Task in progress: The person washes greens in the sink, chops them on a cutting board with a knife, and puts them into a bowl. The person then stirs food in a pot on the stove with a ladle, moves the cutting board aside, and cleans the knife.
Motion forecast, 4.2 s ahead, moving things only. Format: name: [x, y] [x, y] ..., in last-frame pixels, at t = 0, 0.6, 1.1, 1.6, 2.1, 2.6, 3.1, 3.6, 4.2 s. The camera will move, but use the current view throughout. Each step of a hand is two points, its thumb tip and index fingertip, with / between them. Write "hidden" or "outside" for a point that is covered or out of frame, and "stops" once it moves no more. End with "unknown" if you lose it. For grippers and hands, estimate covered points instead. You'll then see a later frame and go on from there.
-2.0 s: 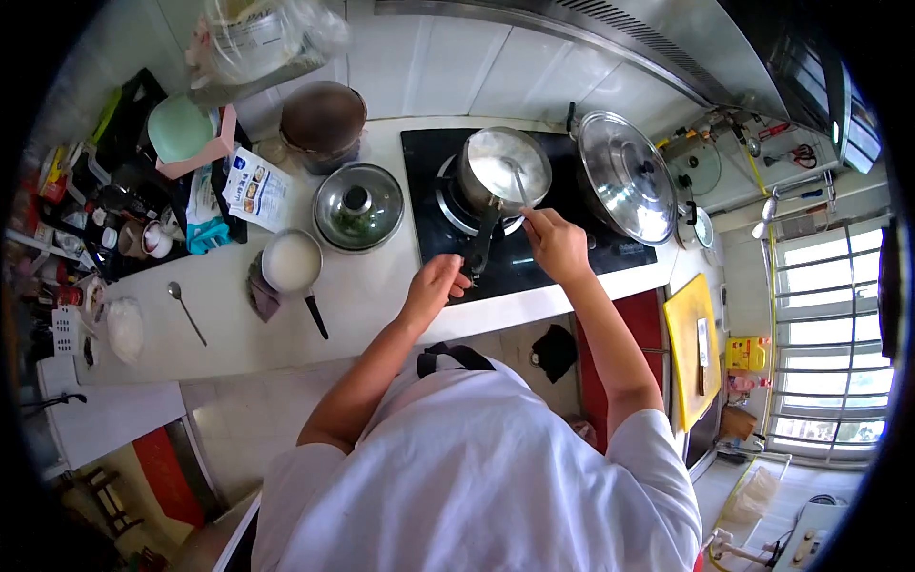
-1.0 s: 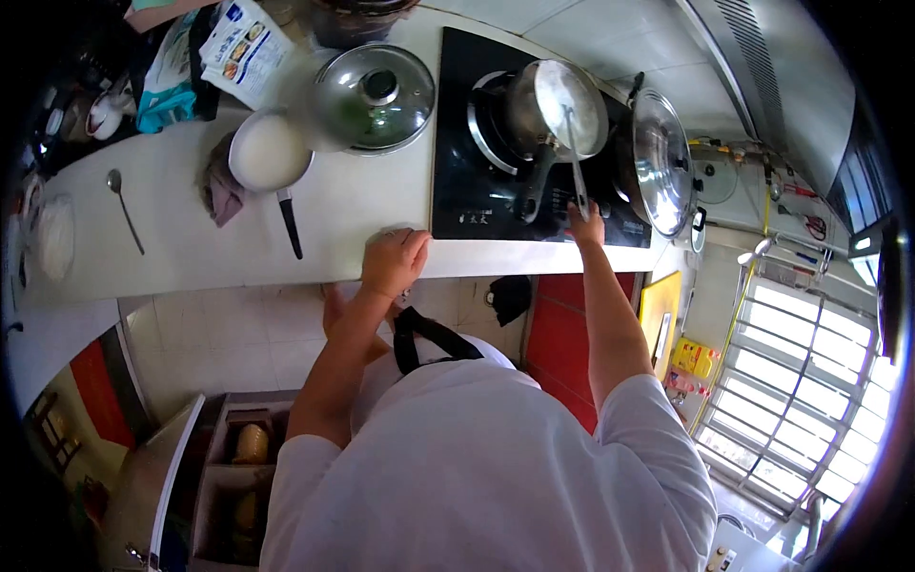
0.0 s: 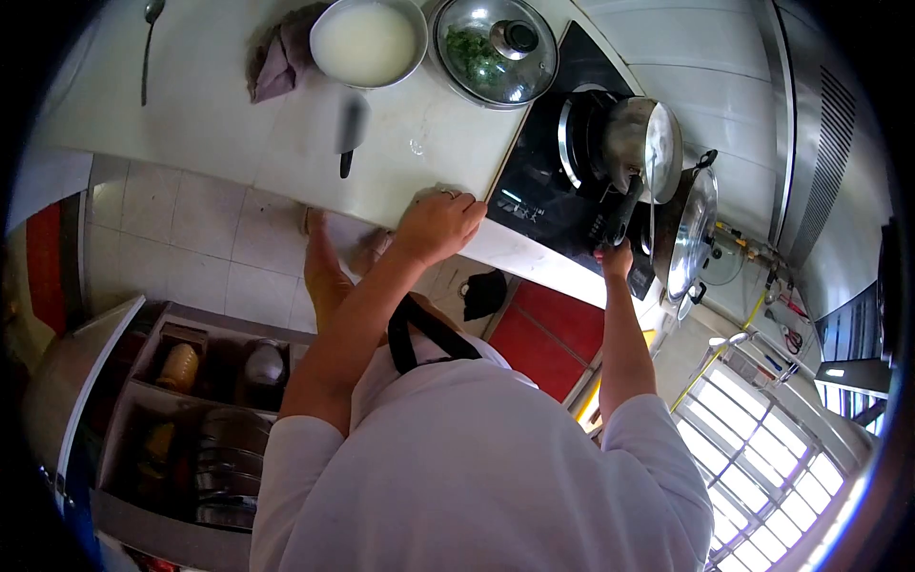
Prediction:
steel ladle: [652, 214] [652, 214] [689, 194] [701, 211] [680, 196] [679, 204] [682, 212] [713, 236] [702, 263]
glass lid with black knob: [497, 47] [497, 47] [497, 47] [497, 47] [500, 47] [493, 46] [496, 49] [580, 64] [640, 137]
left hand: [476, 218]/[472, 212] [482, 215]/[482, 211] [488, 214]/[486, 212] [489, 215]/[490, 211] [549, 69]/[560, 53] [539, 56]/[548, 32] [549, 67]/[554, 40] [652, 98]/[654, 66] [701, 184]/[706, 156]
right hand: [607, 235]/[612, 235] [623, 242]/[649, 235] [684, 230]/[690, 220] [721, 238]/[712, 234] [715, 223]/[701, 210] [696, 236]/[690, 225] [708, 268]/[696, 249] [710, 288]/[711, 273] [694, 322]/[695, 305]

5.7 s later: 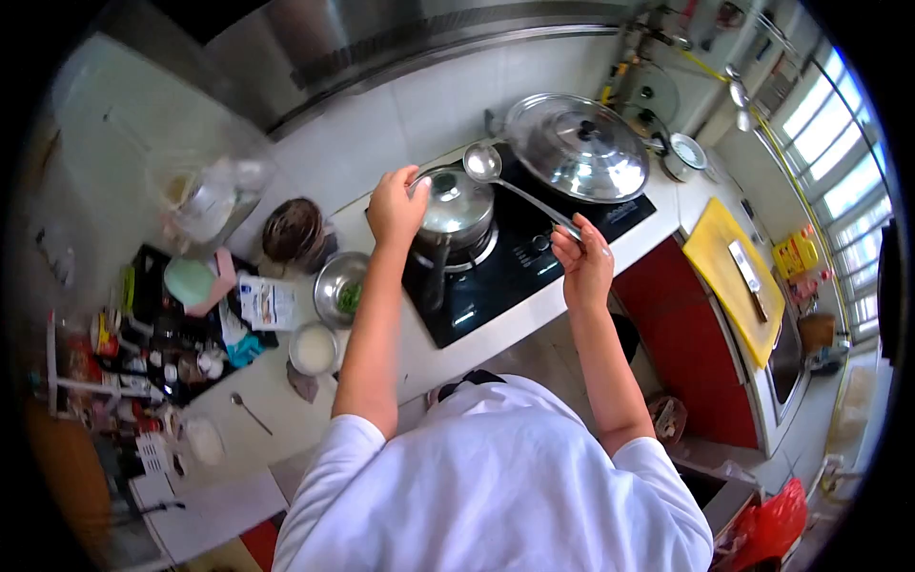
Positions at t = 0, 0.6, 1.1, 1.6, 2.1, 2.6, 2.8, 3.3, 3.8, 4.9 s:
steel ladle: [522, 194] [354, 306] [362, 308] [373, 327] [373, 327] [373, 327] [373, 327] [373, 327] [373, 327] hidden
left hand: [430, 184]/[416, 170] [367, 365]/[366, 363] [369, 391]/[368, 390] [386, 386]/[385, 384] [394, 379]/[393, 377] [421, 355]/[420, 350] [467, 337]/[467, 333] [552, 348]/[558, 342] [602, 365]/[605, 361] [719, 267]/[719, 267]
right hand: [590, 227]/[576, 217] [383, 320]/[374, 316] [388, 339]/[369, 334] [409, 346]/[382, 337] [669, 114]/[702, 76] unknown

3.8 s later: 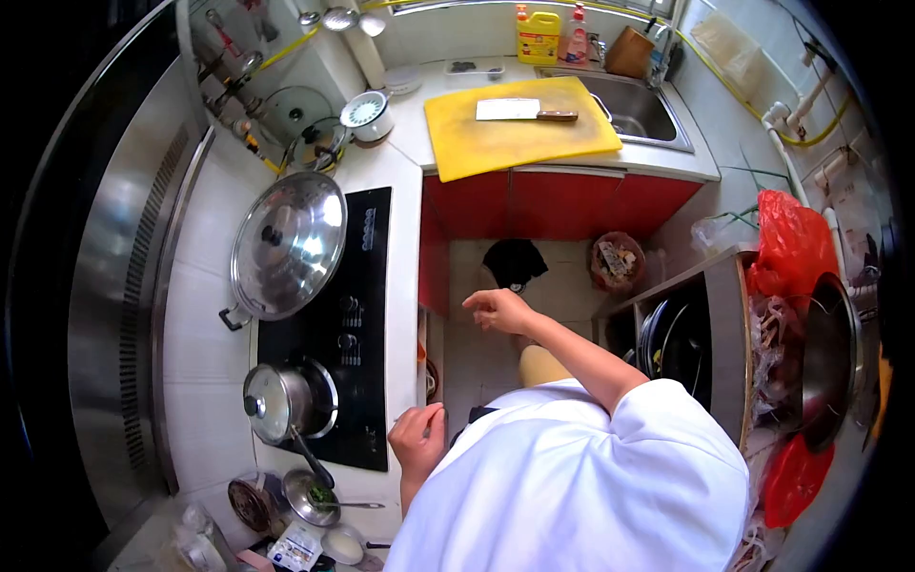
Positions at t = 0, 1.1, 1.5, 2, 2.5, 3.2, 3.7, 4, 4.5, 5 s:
cleaver with wooden handle: [522, 110] [517, 111] [497, 97] [418, 74] [409, 81] stops
yellow cutting board: [520, 126] [520, 126] [520, 126] [520, 126] [520, 126] [512, 126] [529, 125] [566, 97] [631, 91] [688, 107]
left hand: [440, 411]/[438, 408] [473, 160]/[475, 157] [453, 157]/[454, 154] [457, 162]/[457, 159] [446, 154]/[445, 153] [443, 151]/[431, 149] [444, 142]/[431, 151] [478, 99]/[477, 109] [565, 37]/[564, 35] [636, 52]/[636, 51]
right hand: [479, 317]/[469, 307] [554, 124]/[552, 107] [528, 107]/[530, 101] [433, 75]/[429, 84] [417, 84]/[413, 93] [594, 104]/[606, 100] [601, 102]/[606, 110] [657, 101]/[660, 105] [724, 176]/[726, 181] [753, 206]/[763, 221]

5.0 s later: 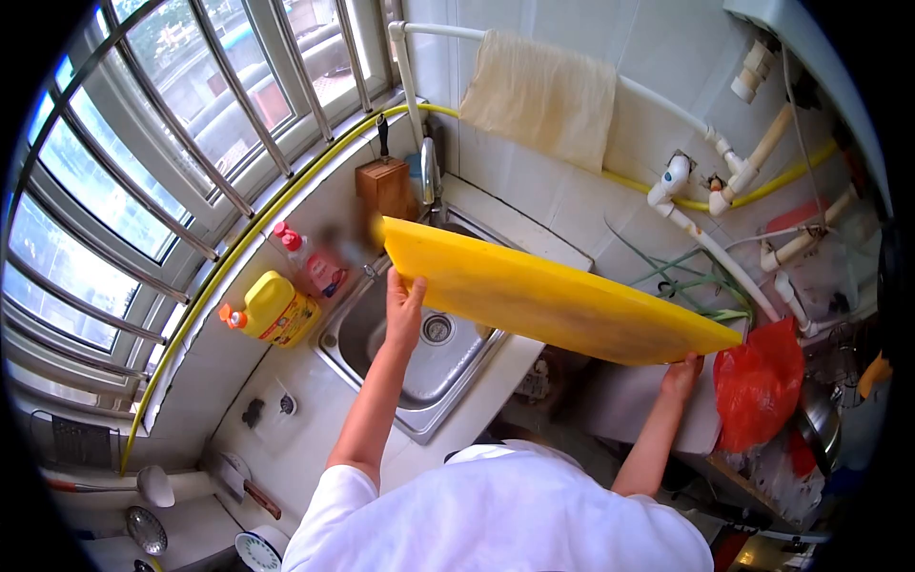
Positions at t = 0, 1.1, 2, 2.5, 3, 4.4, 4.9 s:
cleaver with wooden handle: [242, 483] [242, 483] [242, 483] [242, 483] [242, 483] [326, 406] [388, 395]
yellow cutting board: [550, 297] [573, 222] [553, 197] [552, 191] stops
left hand: [423, 275]/[417, 262] [477, 170]/[466, 156] [455, 149]/[437, 142] [489, 309]/[487, 298] [316, 459]/[312, 453] [324, 493]/[325, 493] [233, 456]/[216, 460]
right hand: [690, 354]/[696, 335] [690, 310]/[695, 300] [655, 260]/[662, 257] [645, 248]/[644, 247] [607, 305]/[617, 306] [332, 467]/[332, 462] [410, 448]/[410, 442]

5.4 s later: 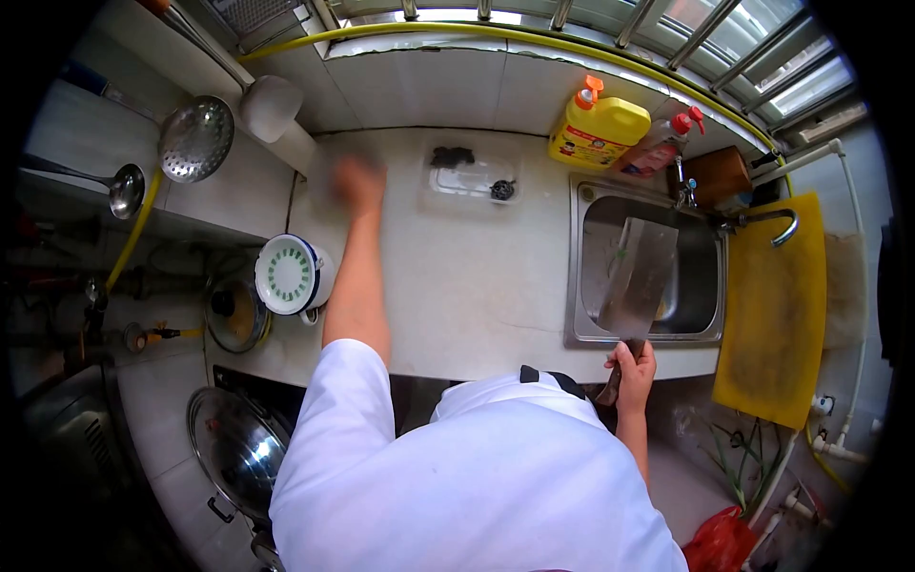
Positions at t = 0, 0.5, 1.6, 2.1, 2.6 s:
cleaver with wooden handle: [638, 290] [646, 300] [675, 333] [618, 297] [415, 202]
left hand: [382, 170]/[362, 161] [376, 157]/[368, 161] [681, 291]/[672, 281] [579, 251]/[576, 252] [428, 325]/[429, 325]
right hand: [621, 344]/[623, 342] [630, 346]/[630, 346] [665, 381]/[663, 379] [616, 358]/[616, 350] [431, 243]/[425, 246]

